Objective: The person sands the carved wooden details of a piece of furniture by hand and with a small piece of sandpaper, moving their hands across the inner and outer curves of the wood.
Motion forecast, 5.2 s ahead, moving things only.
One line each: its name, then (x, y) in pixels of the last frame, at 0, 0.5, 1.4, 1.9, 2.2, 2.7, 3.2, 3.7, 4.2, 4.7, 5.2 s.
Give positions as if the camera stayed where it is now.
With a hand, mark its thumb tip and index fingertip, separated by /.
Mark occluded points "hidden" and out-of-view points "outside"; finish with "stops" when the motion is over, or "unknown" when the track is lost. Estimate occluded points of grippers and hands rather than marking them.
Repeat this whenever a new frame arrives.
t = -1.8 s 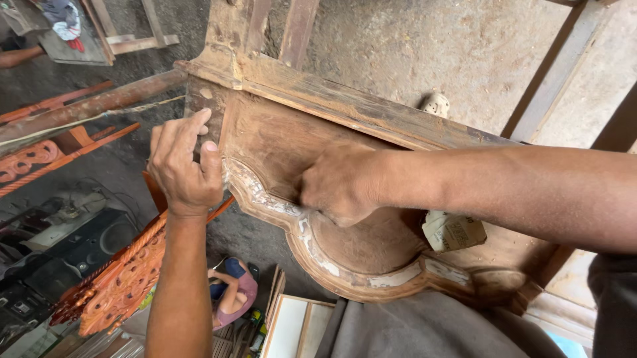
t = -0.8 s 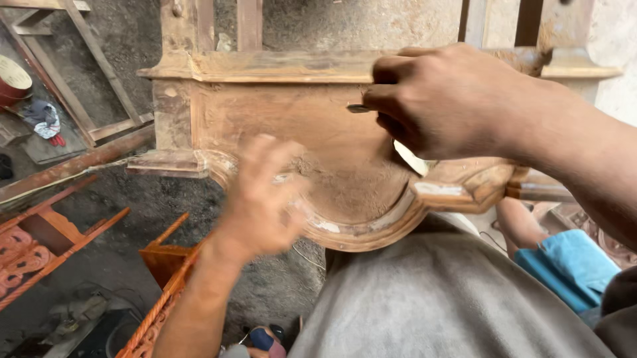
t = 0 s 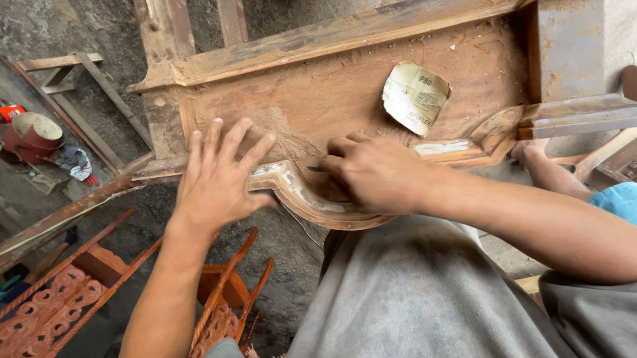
dark-handled metal scraper: (318, 170) hidden hidden hidden hidden hidden hidden hidden hidden (361, 125) hidden
left hand: (283, 209)/(275, 140) (278, 193)/(249, 138) (281, 189)/(250, 139) (281, 191)/(248, 143) (282, 196)/(248, 145) (282, 196)/(248, 146) (283, 189)/(246, 140) (283, 184)/(243, 137) (284, 185)/(246, 141) (314, 216)/(314, 177) (324, 230)/(306, 196)
right hand: (337, 186)/(324, 163) (318, 195)/(307, 183) (311, 183)/(305, 167) (297, 183)/(297, 169) (316, 189)/(303, 173) (345, 212)/(333, 203) (342, 202)/(316, 191) (344, 194)/(319, 188) (337, 224)/(334, 199) (383, 131)/(360, 131) (409, 152)/(371, 175)

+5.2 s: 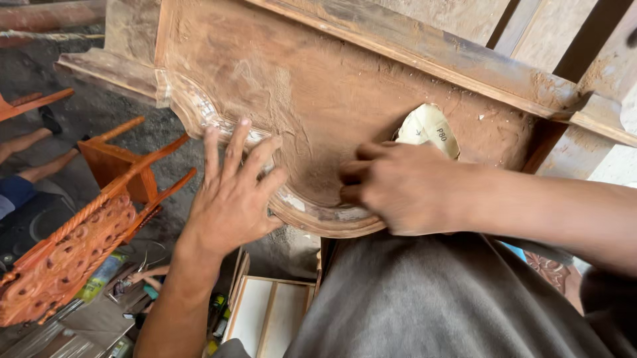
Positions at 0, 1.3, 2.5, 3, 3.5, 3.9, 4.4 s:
dark-handled metal scraper: hidden (393, 118) (416, 294) (494, 312) (477, 144) (490, 121) (497, 133)
small piece of P80 sandpaper: (429, 132) (429, 132) (429, 132) (429, 132) (369, 139) (354, 174) (345, 233)
left hand: (277, 221)/(274, 182) (297, 222)/(274, 173) (251, 241)/(247, 229) (402, 228)/(414, 190) (342, 185)/(346, 183) (305, 215)/(320, 211) (296, 280)/(301, 262)
right hand: (391, 198)/(346, 195) (381, 199)/(381, 192) (392, 287)/(408, 275) (471, 313)/(497, 298) (477, 153)/(471, 132) (481, 146)/(491, 100) (334, 310)/(327, 280)

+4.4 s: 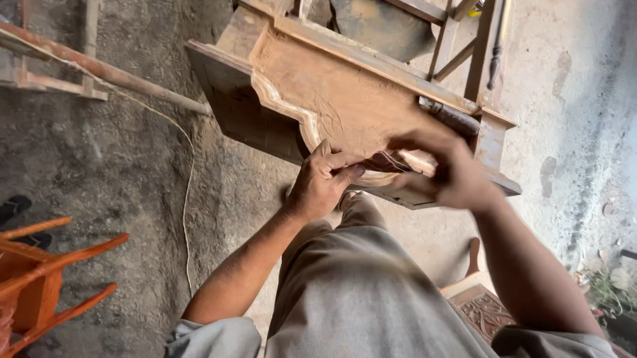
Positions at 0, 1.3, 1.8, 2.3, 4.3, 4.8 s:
small piece of P80 sandpaper: (380, 163) (378, 176) (367, 182) (342, 178) (331, 173) (360, 181)
right hand: (399, 180)/(394, 147) (384, 165)/(377, 161) (368, 167)/(371, 163) (349, 176)/(352, 168) (340, 169)/(341, 163) (360, 176)/(355, 166)

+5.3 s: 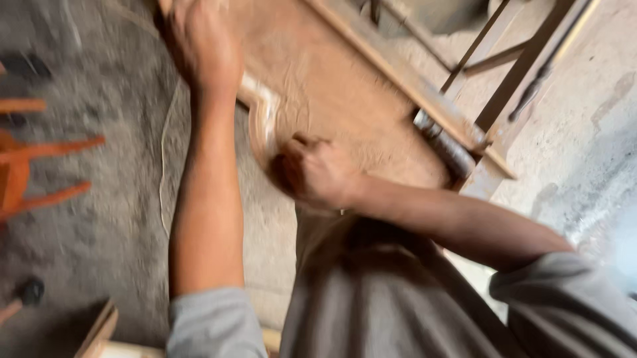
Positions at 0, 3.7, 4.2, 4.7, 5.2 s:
small piece of P80 sandpaper: (283, 169) (316, 175) (333, 190) (284, 175) (291, 183)
left hand: (212, 11)/(219, 16) (219, 28)/(217, 32) (216, 20)/(218, 21) (219, 7)/(232, 7) (269, 44)/(271, 54)
right hand: (294, 181)/(293, 159) (361, 195)/(345, 178) (324, 207)/(320, 183) (296, 195)/(292, 154) (279, 178)/(290, 178)

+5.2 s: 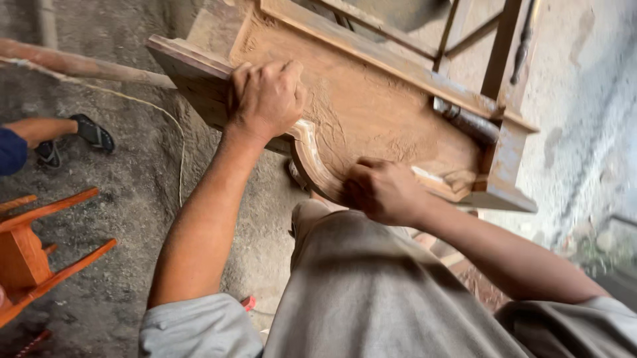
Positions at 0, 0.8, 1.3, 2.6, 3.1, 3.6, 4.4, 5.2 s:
small piece of P80 sandpaper: (350, 190) (324, 165) (318, 151) (496, 277) (465, 265) (405, 204) (326, 190) (327, 166)
left hand: (292, 77)/(293, 85) (303, 70)/(299, 78) (298, 60)/(296, 71) (304, 229)/(294, 217) (253, 115)/(256, 49) (233, 132)/(254, 91) (236, 124)/(253, 77) (237, 129)/(243, 79)
right hand: (339, 188)/(348, 185) (326, 164)/(332, 167) (323, 159)/(334, 160) (492, 281)/(491, 272) (456, 261)/(454, 256) (394, 203)/(395, 189) (323, 182)/(330, 185) (327, 167)/(334, 168)

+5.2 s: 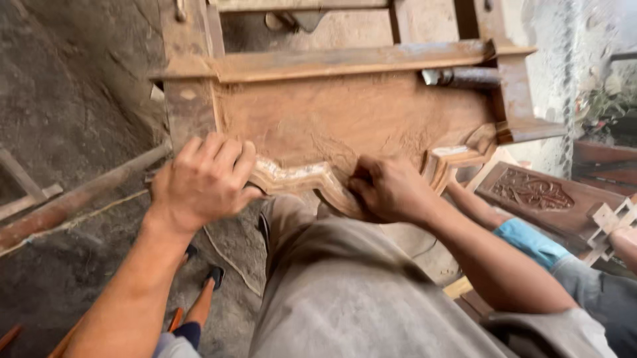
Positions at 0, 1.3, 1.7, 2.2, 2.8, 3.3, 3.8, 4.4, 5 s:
small piece of P80 sandpaper: (358, 183) (342, 173) (358, 189) (343, 152) (341, 146) (357, 190) (335, 157) (325, 140) (355, 191)
left hand: (263, 191)/(247, 145) (274, 193)/(243, 150) (267, 190)/(244, 147) (272, 187)/(238, 143) (261, 176)/(243, 142) (267, 186)/(246, 141) (272, 188)/(243, 151) (261, 189)/(242, 155) (255, 179)/(245, 155)
right hand: (359, 184)/(365, 180) (342, 157)/(355, 162) (348, 174)/(364, 177) (341, 157)/(352, 162) (340, 154)/(351, 159) (343, 179)/(357, 183) (334, 152)/(344, 155) (332, 166)/(341, 166) (345, 183)/(360, 187)

